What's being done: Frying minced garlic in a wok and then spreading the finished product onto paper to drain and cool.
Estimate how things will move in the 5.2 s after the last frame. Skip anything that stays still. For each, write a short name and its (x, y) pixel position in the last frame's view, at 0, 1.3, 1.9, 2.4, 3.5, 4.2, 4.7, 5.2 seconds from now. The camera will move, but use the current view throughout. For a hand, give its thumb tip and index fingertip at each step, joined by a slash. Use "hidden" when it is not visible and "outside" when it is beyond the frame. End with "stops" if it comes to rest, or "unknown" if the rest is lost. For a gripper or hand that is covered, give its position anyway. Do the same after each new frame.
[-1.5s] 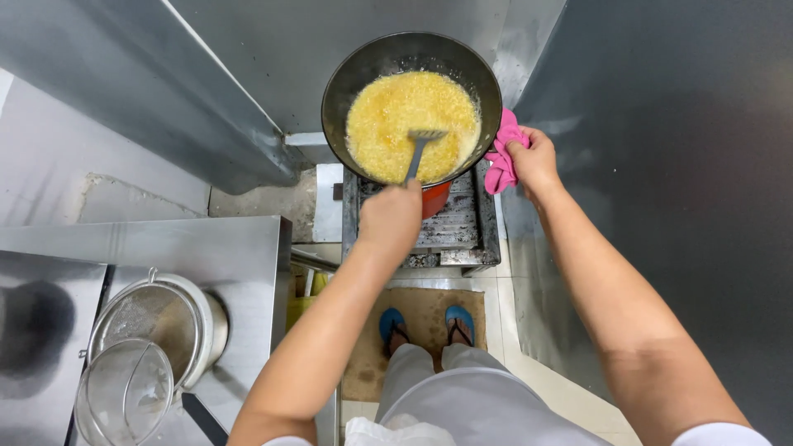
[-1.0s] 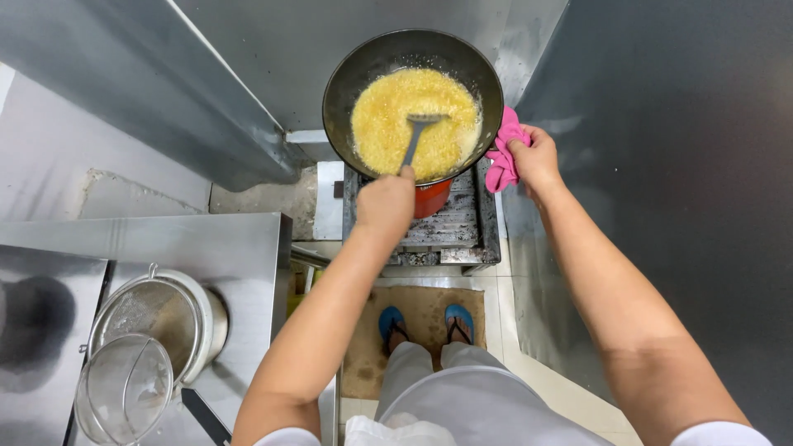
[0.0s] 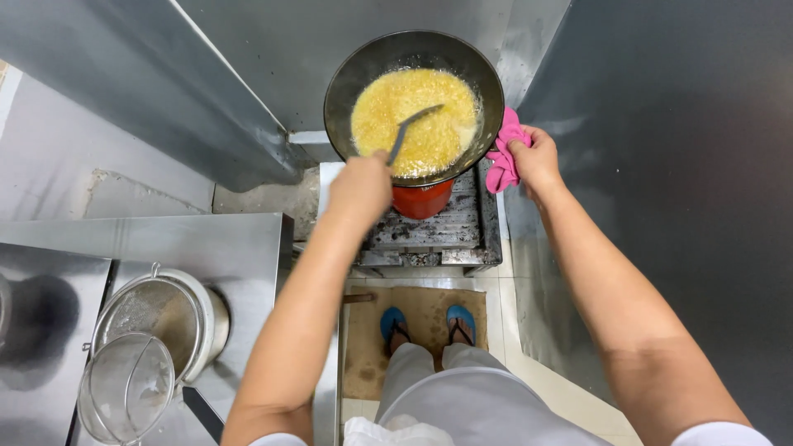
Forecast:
gray slotted spatula: (399, 138) (406, 116) (373, 176) (372, 181) (375, 163) (374, 170) (400, 152) (384, 149)
pink cloth: (506, 151) (506, 152) (507, 152) (506, 153) (506, 151) (522, 152) (550, 208) (543, 250)
left hand: (388, 175)/(388, 169) (382, 159)/(386, 157) (336, 204)/(346, 201) (343, 213)/(349, 210) (346, 201)/(354, 199) (350, 209)/(352, 198) (382, 203)/(383, 196) (366, 207)/(371, 196)
right hand: (499, 140)/(503, 130) (503, 142)/(506, 130) (506, 140)/(509, 129) (501, 142)/(504, 129) (502, 141)/(506, 130) (532, 132)/(528, 129) (570, 194)/(551, 194) (560, 235)/(547, 237)

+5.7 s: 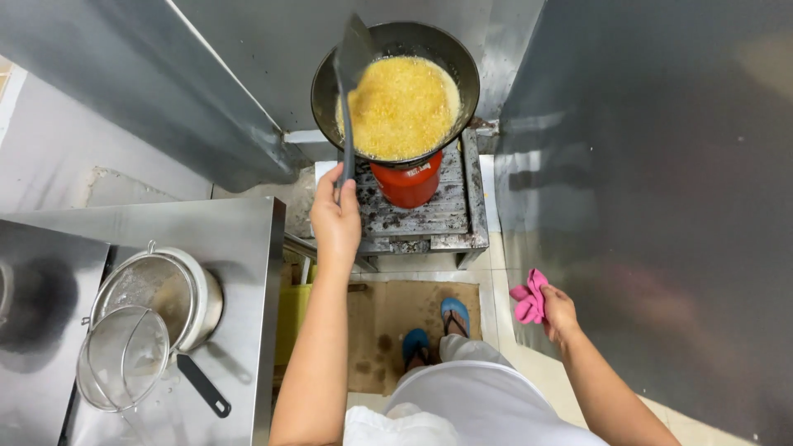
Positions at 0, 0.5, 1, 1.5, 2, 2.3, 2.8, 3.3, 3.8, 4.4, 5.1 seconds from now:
gray slotted spatula: (347, 118) (353, 143) (338, 138) (333, 148) (337, 155) (332, 149) (332, 144) (333, 146) (346, 147) (347, 134) (349, 154)
pink cloth: (530, 297) (535, 373) (541, 415) (520, 352) (454, 234) (436, 198) (428, 185) (428, 186) (450, 194) (495, 128) (482, 128)
left hand: (348, 183)/(343, 168) (344, 197)/(342, 183) (338, 206)/(332, 186) (322, 211)/(327, 199) (316, 229)/(326, 215) (323, 227)/(330, 211) (327, 217)/(331, 202) (329, 215)/(333, 202) (336, 211)/(341, 199) (344, 202)/(343, 192) (316, 187)/(323, 191)
right hand: (544, 284)/(535, 284) (550, 362)/(538, 359) (557, 407)/(549, 404) (528, 342)/(519, 339) (447, 218)/(456, 204) (424, 176)/(436, 170) (425, 161)/(431, 163) (424, 162)/(430, 166) (450, 176)/(446, 178) (504, 119)/(492, 107) (486, 117)/(488, 116)

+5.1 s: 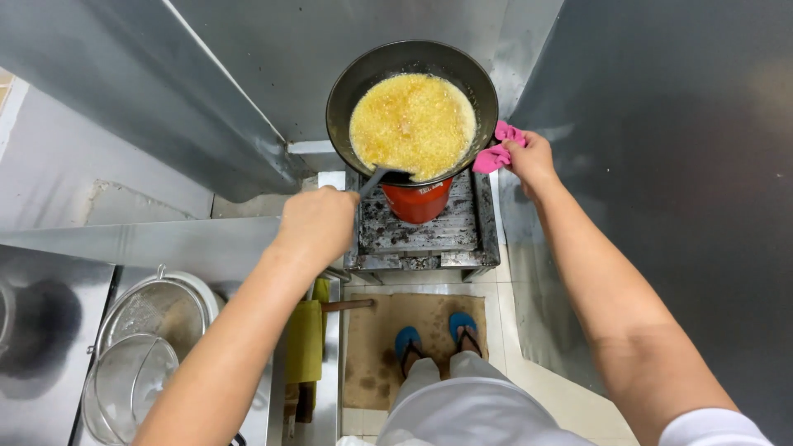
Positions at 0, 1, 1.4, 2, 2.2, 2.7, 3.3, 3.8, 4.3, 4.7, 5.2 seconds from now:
gray slotted spatula: (372, 181) (403, 117) (413, 149) (378, 173) (369, 176) (398, 152) (391, 124) (362, 154) (370, 170) (377, 174) (391, 126)
left hand: (338, 215)/(344, 218) (386, 161)/(390, 152) (388, 188)/(392, 183) (345, 195)/(352, 193) (338, 202)/(338, 201) (377, 191)/(378, 183) (367, 163)/(373, 159) (337, 190)/(345, 191) (339, 201)/(346, 197) (347, 208)/(354, 207) (369, 163)/(376, 158)

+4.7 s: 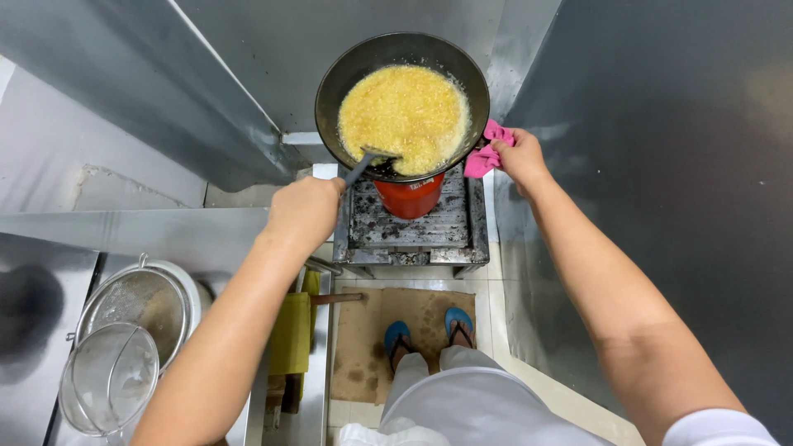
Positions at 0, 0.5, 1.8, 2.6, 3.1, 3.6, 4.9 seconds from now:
gray slotted spatula: (359, 168) (378, 120) (352, 166) (406, 132) (388, 134) (369, 169) (386, 110)
left hand: (328, 202)/(335, 202) (355, 157)/(362, 152) (314, 186)/(321, 188) (387, 169)/(389, 162) (367, 171)/(372, 173) (336, 193)/(346, 203) (364, 149)/(371, 141)

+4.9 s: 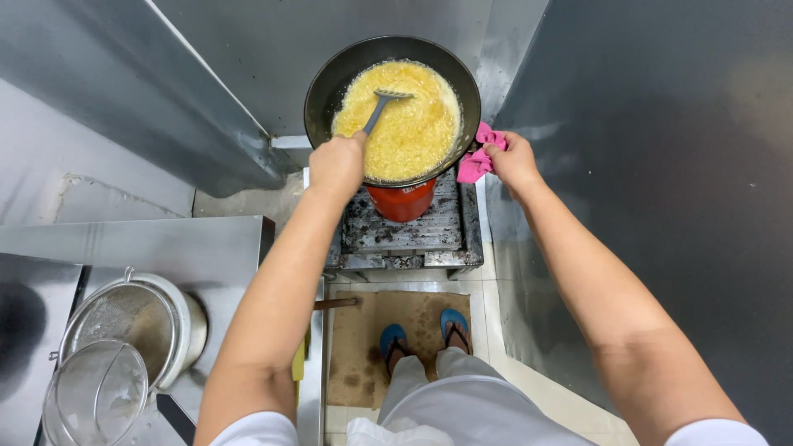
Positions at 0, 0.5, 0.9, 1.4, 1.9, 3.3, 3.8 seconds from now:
gray slotted spatula: (375, 114) (356, 148) (345, 169) (354, 177) (370, 127) (344, 174) (391, 158)
left hand: (354, 154)/(361, 145) (325, 185)/(336, 182) (314, 199)/(323, 200) (326, 204)/(335, 204) (347, 166)/(355, 159) (305, 189)/(307, 192) (368, 191)/(373, 185)

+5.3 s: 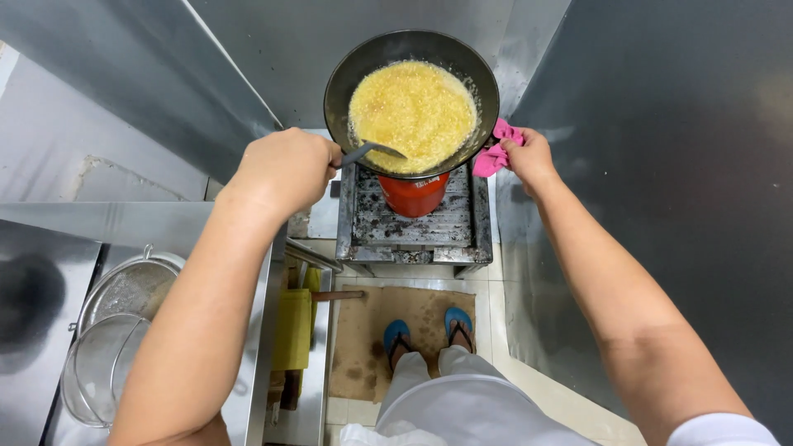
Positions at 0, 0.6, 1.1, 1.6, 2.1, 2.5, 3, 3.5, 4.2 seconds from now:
gray slotted spatula: (359, 152) (391, 134) (387, 109) (350, 136) (358, 153) (375, 148) (396, 107) (395, 142) (360, 165)
left hand: (325, 174)/(326, 178) (367, 170)/(371, 166) (362, 147)/(368, 144) (322, 174)/(329, 175) (325, 172)/(329, 183) (341, 183)/(352, 184) (375, 145)/(381, 140) (368, 175)/(378, 177) (325, 181)/(327, 185)

